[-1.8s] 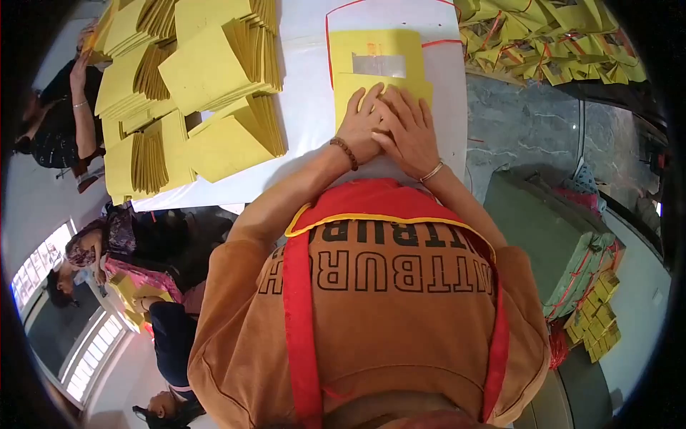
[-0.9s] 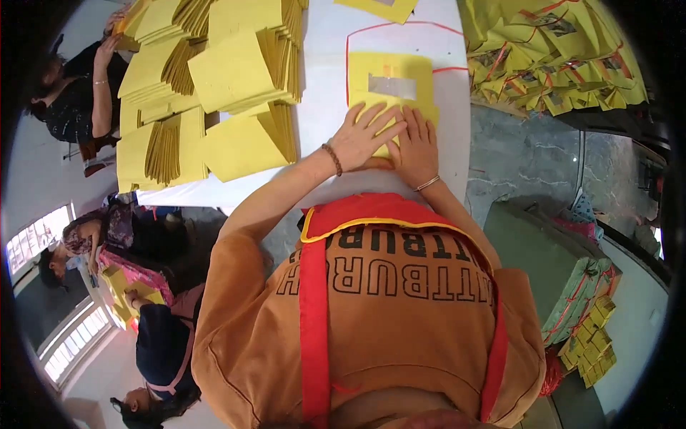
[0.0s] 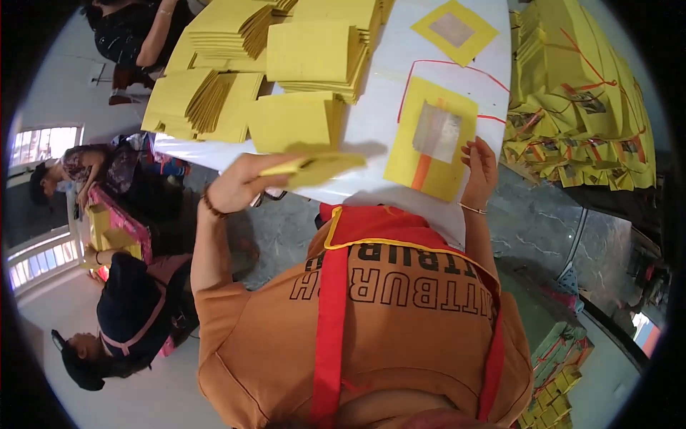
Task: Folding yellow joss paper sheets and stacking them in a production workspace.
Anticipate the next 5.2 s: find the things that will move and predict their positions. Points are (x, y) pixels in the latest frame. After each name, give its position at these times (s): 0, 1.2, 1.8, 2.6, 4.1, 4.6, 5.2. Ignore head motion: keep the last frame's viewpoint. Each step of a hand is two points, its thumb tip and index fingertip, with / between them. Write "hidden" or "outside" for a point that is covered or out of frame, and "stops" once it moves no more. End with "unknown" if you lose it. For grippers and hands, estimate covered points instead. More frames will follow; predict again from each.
yellow joss paper packet: (313, 167) (299, 120) (286, 114) stops
yellow joss paper packet: (431, 137) (431, 137) (430, 141) (432, 140) (434, 145) (424, 156) (420, 154)
left hand: (280, 179)/(300, 157) (300, 149)/(311, 122) (372, 158)/(382, 140) (405, 163)/(401, 159) (396, 152)/(414, 143) (390, 169)/(392, 163) (396, 143)/(390, 142)
right hand: (476, 149)/(477, 137) (456, 164)/(456, 153) (449, 172)/(452, 159) (463, 163)/(449, 158) (453, 176)/(456, 159) (434, 194)/(438, 179) (439, 168)/(451, 149)

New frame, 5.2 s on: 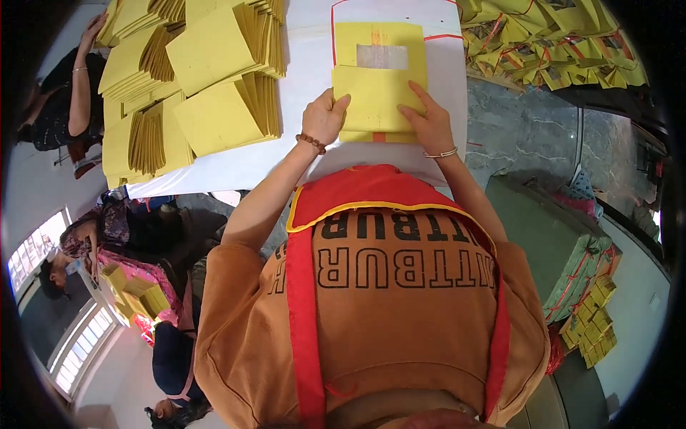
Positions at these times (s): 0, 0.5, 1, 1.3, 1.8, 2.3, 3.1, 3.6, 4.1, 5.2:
yellow joss paper packet: (377, 100) (377, 100) (377, 101) (377, 100) (381, 101) (375, 98) (225, 114) (238, 115) (225, 113) (216, 117)
left hand: (346, 98)/(342, 98) (394, 121)/(394, 88) (385, 121)/(392, 91) (368, 102)/(367, 73) (378, 136)/(379, 89) (380, 119)/(393, 93) (220, 134)/(231, 106) (241, 146)/(244, 111) (256, 148)/(242, 104) (358, 112)/(356, 111)
right hand: (402, 109)/(410, 84) (401, 107)/(410, 83) (374, 120)/(382, 87) (367, 118)/(374, 86) (385, 119)/(397, 87) (436, 92)/(433, 70) (431, 92)/(428, 76) (428, 92)/(426, 76) (405, 111)/(404, 94) (427, 94)/(406, 97)

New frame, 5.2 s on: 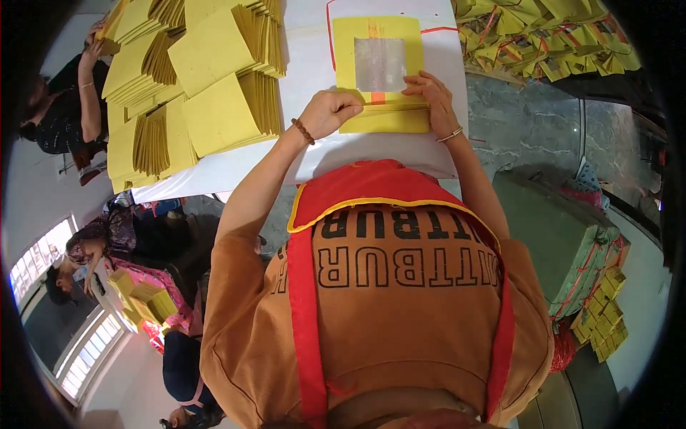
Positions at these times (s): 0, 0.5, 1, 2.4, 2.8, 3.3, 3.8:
left hand: (359, 108)/(356, 107) (356, 108)/(356, 107) (355, 105)/(357, 85) (351, 88)/(348, 97) (352, 86)/(343, 93) (371, 80)/(357, 57) (395, 92)/(392, 69)
right hand: (426, 87)/(405, 92) (430, 87)/(406, 91) (411, 95)/(407, 86) (408, 96)/(413, 74) stops

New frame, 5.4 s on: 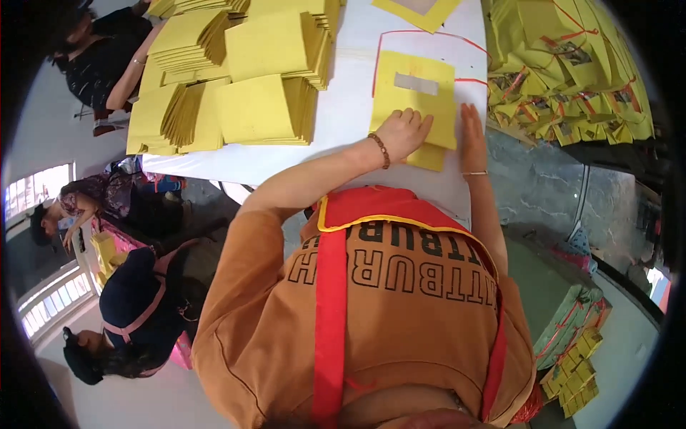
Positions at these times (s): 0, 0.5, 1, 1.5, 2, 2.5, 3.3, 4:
yellow joss paper packet: (414, 118) (240, 110) (268, 109) (272, 111) (259, 103) stops
left hand: (409, 142)/(429, 117) (225, 140)/(247, 110) (263, 133)/(275, 105) (285, 143)/(281, 109) (353, 148)/(361, 122) (387, 145)/(388, 139) (382, 131)/(382, 131) (381, 124)/(389, 112)
right hand: (458, 124)/(458, 104) (475, 117)/(468, 102) (464, 120)/(462, 105) (452, 124)/(459, 107) (425, 140)/(429, 124) (431, 136)/(427, 131) (447, 131)/(428, 131) (437, 138)/(436, 124)

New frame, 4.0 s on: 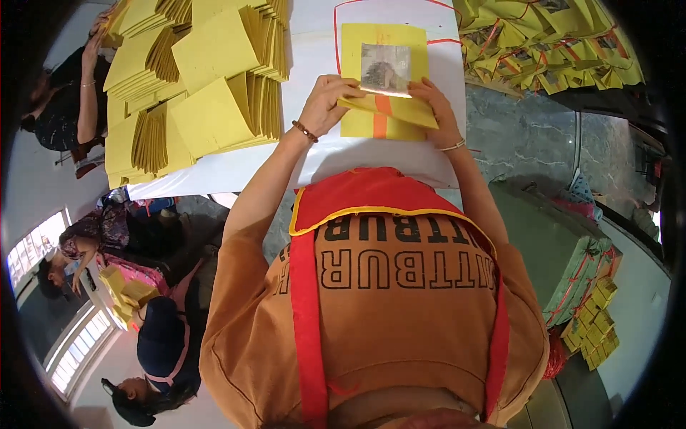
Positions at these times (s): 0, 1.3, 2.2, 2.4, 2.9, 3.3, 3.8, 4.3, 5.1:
yellow joss paper packet: (384, 84) (378, 100) (378, 100) (378, 101) (378, 101) (378, 102) (377, 102) (379, 102) (386, 106)
stack of flat yellow joss paper with silver foil: (384, 83) (379, 100) stops
left hand: (351, 104)/(358, 90) (347, 111)/(344, 112) (347, 105)/(336, 97) (346, 105)/(331, 93) (388, 110)/(379, 77) (392, 119)/(390, 84) (369, 102)/(367, 71) (377, 137)/(377, 92) (350, 119)/(364, 91)
right hand: (414, 107)/(410, 93) (404, 108)/(412, 89) (402, 105)/(404, 87) (401, 105)/(406, 82) (401, 106)/(407, 84) (392, 109)/(401, 83) (375, 110)/(385, 82) (380, 110)/(396, 80) (455, 75)/(450, 65)

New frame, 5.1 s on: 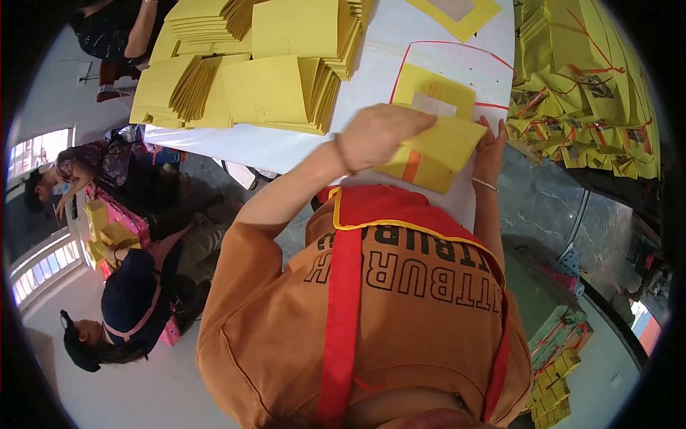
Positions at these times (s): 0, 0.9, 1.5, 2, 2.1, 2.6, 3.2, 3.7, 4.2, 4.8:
yellow joss paper packet: (437, 137) (286, 95) (285, 94) (287, 101) (295, 107) (280, 127) hidden hidden hidden hidden
stack of folded yellow joss paper: (279, 95) (279, 95) (284, 101) (289, 104) (299, 107) (287, 128) (300, 128) (312, 114) (439, 84) (440, 103)
left hand: (402, 138)/(423, 118) (265, 107)/(295, 86) (250, 114)/(237, 107) (270, 120)/(258, 112) (269, 127)/(265, 117) (256, 142)/(259, 135) (261, 130)/(265, 117) (286, 125)/(290, 101) (358, 100)/(358, 49) (408, 97)/(403, 57)
right hand: (497, 129)/(493, 118) (383, 119)/(386, 100) (308, 106)/(332, 86) (322, 108)/(328, 91) (323, 116)/(329, 98) (317, 137)/(342, 86) (326, 158)/(329, 95) (329, 133)/(349, 74) (452, 115)/(430, 95) (457, 115)/(430, 95)

